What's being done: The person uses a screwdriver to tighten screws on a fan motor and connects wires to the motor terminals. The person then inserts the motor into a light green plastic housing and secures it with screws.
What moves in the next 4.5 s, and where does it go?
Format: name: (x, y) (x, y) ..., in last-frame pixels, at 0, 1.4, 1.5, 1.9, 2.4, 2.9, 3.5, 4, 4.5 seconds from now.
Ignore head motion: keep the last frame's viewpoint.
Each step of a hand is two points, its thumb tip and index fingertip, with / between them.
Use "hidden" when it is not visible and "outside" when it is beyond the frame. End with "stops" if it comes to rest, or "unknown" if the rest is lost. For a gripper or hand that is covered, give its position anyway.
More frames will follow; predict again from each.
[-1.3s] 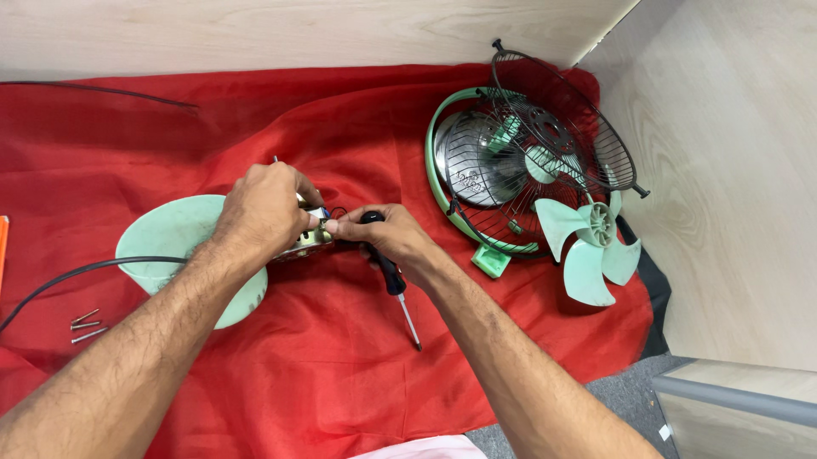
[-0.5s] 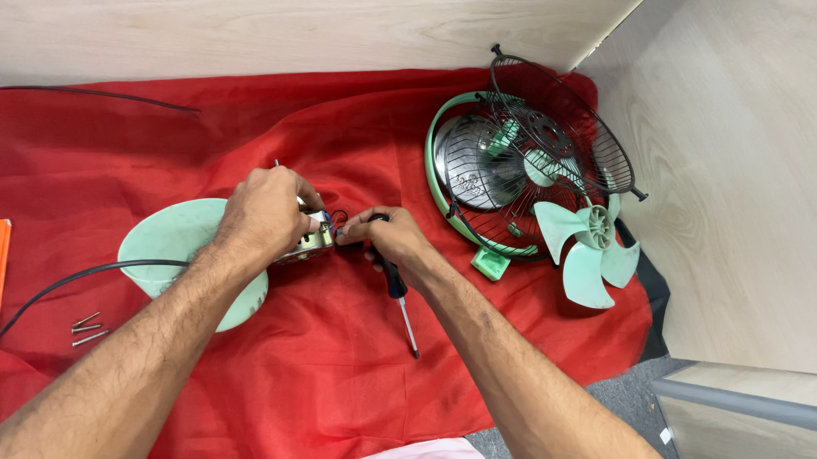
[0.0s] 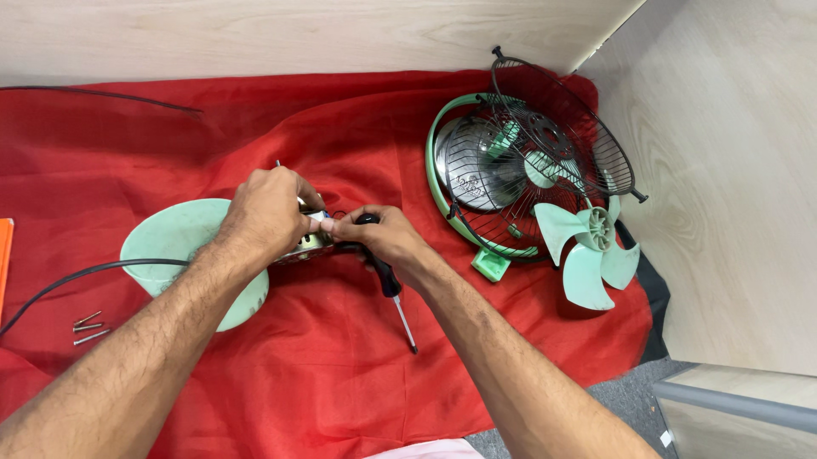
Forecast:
metal fan motor: (308, 236) (308, 239) (309, 237) (306, 237) (311, 236) (291, 230) (330, 217) (360, 293) (365, 314)
black-handled screwdriver: (389, 282) (395, 285) (394, 286) (389, 289) (385, 290) (430, 261) (361, 220) (464, 259) (467, 236)
left hand: (312, 221)/(316, 205) (311, 225)/(317, 207) (311, 225)/(316, 206) (310, 223)/(315, 206) (311, 222)/(317, 205) (252, 156)/(251, 122) (312, 315)/(310, 306) (324, 274)/(345, 266) (358, 318)/(345, 301)
right hand: (334, 228)/(343, 234) (342, 226)/(346, 231) (338, 228)/(343, 234) (336, 228)/(340, 235) (336, 223)/(343, 235) (356, 216)/(371, 214) (341, 254)/(327, 188) (402, 306)/(357, 276) (472, 248)/(459, 239)

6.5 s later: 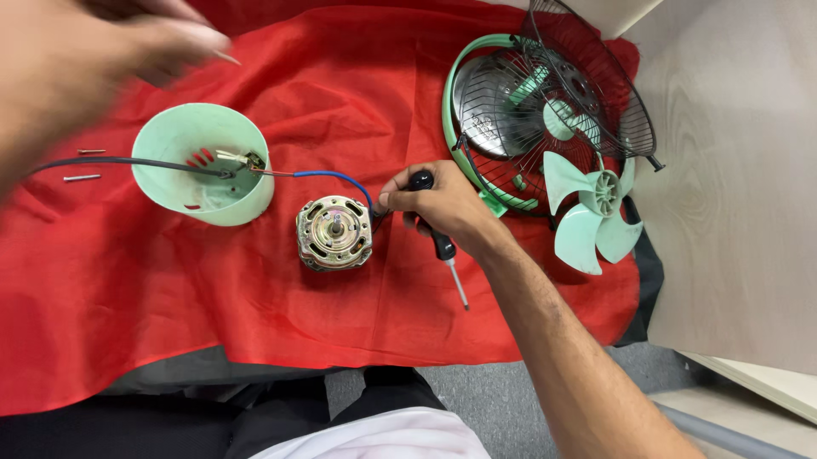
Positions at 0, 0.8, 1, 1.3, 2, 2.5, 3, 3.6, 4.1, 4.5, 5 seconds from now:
metal fan motor: (334, 233) (319, 247) (315, 249) (317, 247) (312, 248) (313, 252) (322, 246) (323, 247) (323, 244) (319, 251) (323, 257)
black-handled screwdriver: (443, 244) (413, 258) (411, 257) (411, 256) (417, 259) (417, 253) stops
left hand: (268, 105)/(254, 83) (341, 213)/(340, 200) (338, 215)/(337, 207) (337, 210)/(340, 206) (347, 220)/(329, 207) (339, 198)/(325, 196) (341, 202)/(342, 192) (342, 212)/(340, 200) (336, 203)/(330, 198) (336, 214)/(332, 206) (330, 215)/(325, 217)
right hand: (386, 199)/(386, 200) (364, 209)/(356, 211) (362, 203)/(355, 209) (363, 201)/(356, 208) (364, 208)/(357, 212) (363, 210)/(355, 213) (361, 204)/(355, 208) (363, 200)/(357, 206) (365, 205)/(357, 209) (367, 204)/(359, 205) (358, 210)/(355, 215)

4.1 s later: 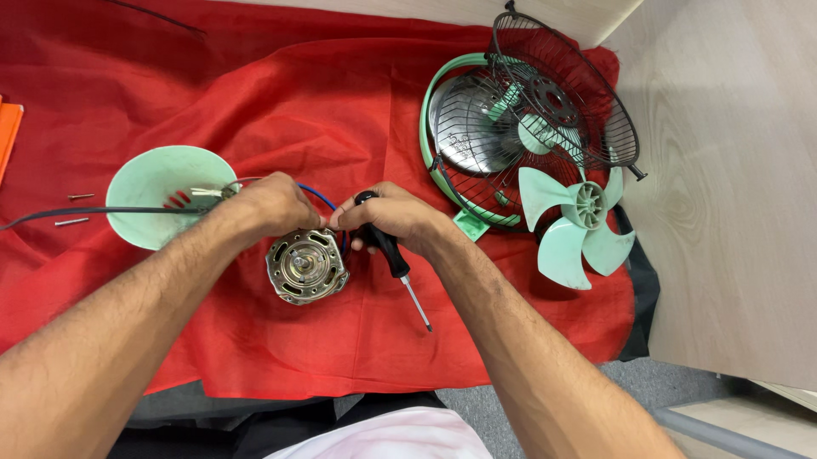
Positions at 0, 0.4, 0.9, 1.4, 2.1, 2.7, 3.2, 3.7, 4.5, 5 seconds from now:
metal fan motor: (306, 264) (304, 271) (307, 278) (304, 280) (308, 284) (329, 247) (329, 241) (323, 251) (323, 258) (326, 257)
black-handled screwdriver: (397, 263) (400, 257) (399, 261) (388, 268) (363, 210) (404, 304) (452, 269) (336, 196) (348, 204) (346, 203)
left hand: (319, 224)/(314, 219) (320, 234)/(317, 227) (313, 236)/(310, 238) (316, 241)/(301, 237) (317, 245)/(320, 250) (319, 219)/(315, 202) (314, 248)/(307, 215) (312, 252)/(304, 217) (317, 259)/(308, 225) (315, 260)/(308, 222)
right hand: (342, 223)/(335, 227) (344, 222)/(338, 224) (336, 229)/(334, 233) (336, 231)/(332, 235) (347, 230)/(350, 231) (368, 234)/(359, 238) (381, 231)/(384, 233) (336, 216)/(333, 213) (337, 236)/(329, 224) (336, 238)/(335, 220)

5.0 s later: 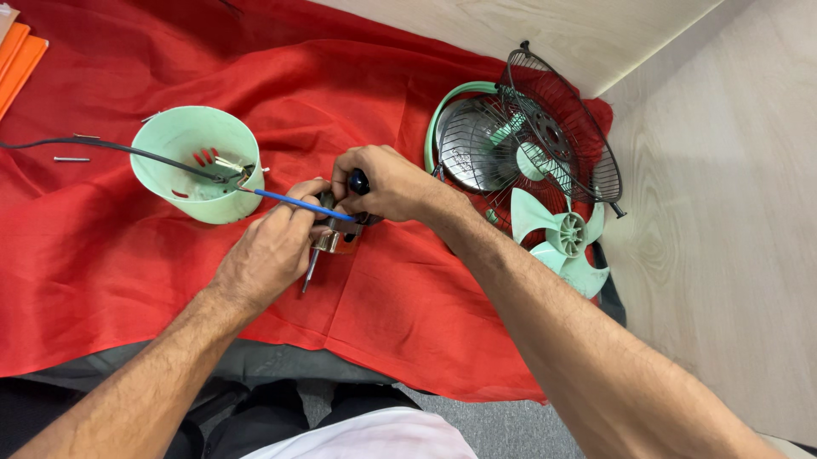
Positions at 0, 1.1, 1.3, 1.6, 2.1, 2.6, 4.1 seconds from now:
black-handled screwdriver: (359, 182) (358, 176) (361, 178) (364, 180) (370, 182) (371, 197) (351, 185)

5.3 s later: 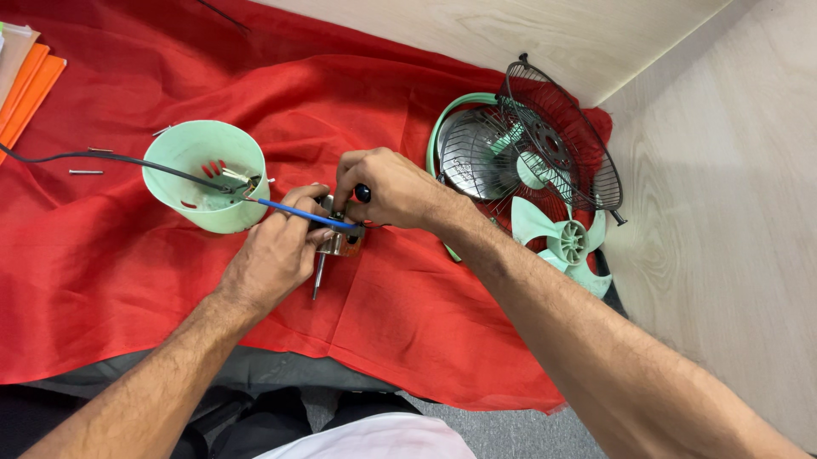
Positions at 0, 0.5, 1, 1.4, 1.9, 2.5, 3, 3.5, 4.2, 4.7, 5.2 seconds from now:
black-handled screwdriver: (363, 194) (358, 192) (354, 190) (353, 189) (357, 194) (360, 193) (364, 195) (367, 197) (409, 233) (410, 236) (371, 197)

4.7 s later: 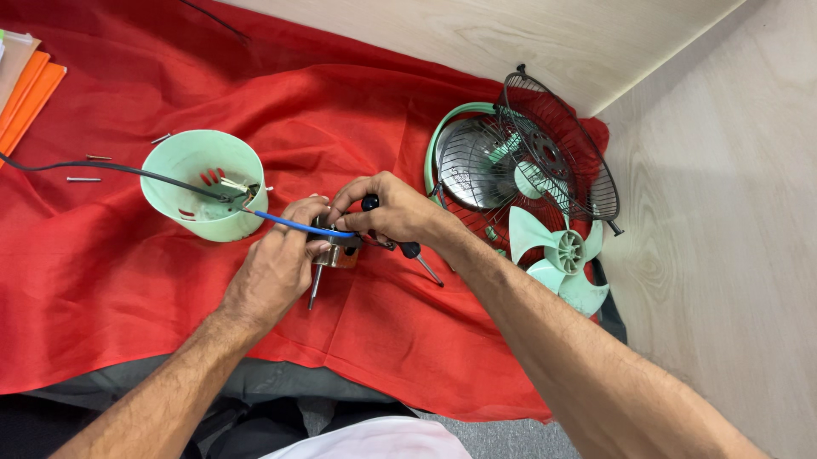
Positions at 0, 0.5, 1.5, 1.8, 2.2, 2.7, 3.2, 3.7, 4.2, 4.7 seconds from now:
black-handled screwdriver: (407, 245) (369, 205) (409, 237) (409, 237) (411, 238) (369, 201) (363, 212) (369, 213) (389, 231) (421, 284)
left hand: (324, 242)/(324, 208) (328, 240)/(327, 215) (325, 243)/(327, 218) (326, 243)/(330, 216) (328, 246)/(334, 220) (326, 246)/(329, 219) (326, 245)/(327, 221) (319, 243)/(300, 215) (338, 254)/(314, 224) (335, 262)/(317, 221)
right hand: (337, 224)/(334, 223) (340, 225)/(337, 217) (336, 221)/(341, 208) (336, 223)/(335, 207) (338, 223)/(338, 211) (341, 223)/(341, 207) (343, 224)/(341, 220) (350, 228)/(350, 223) (365, 247)/(370, 241) (360, 252)/(368, 248)

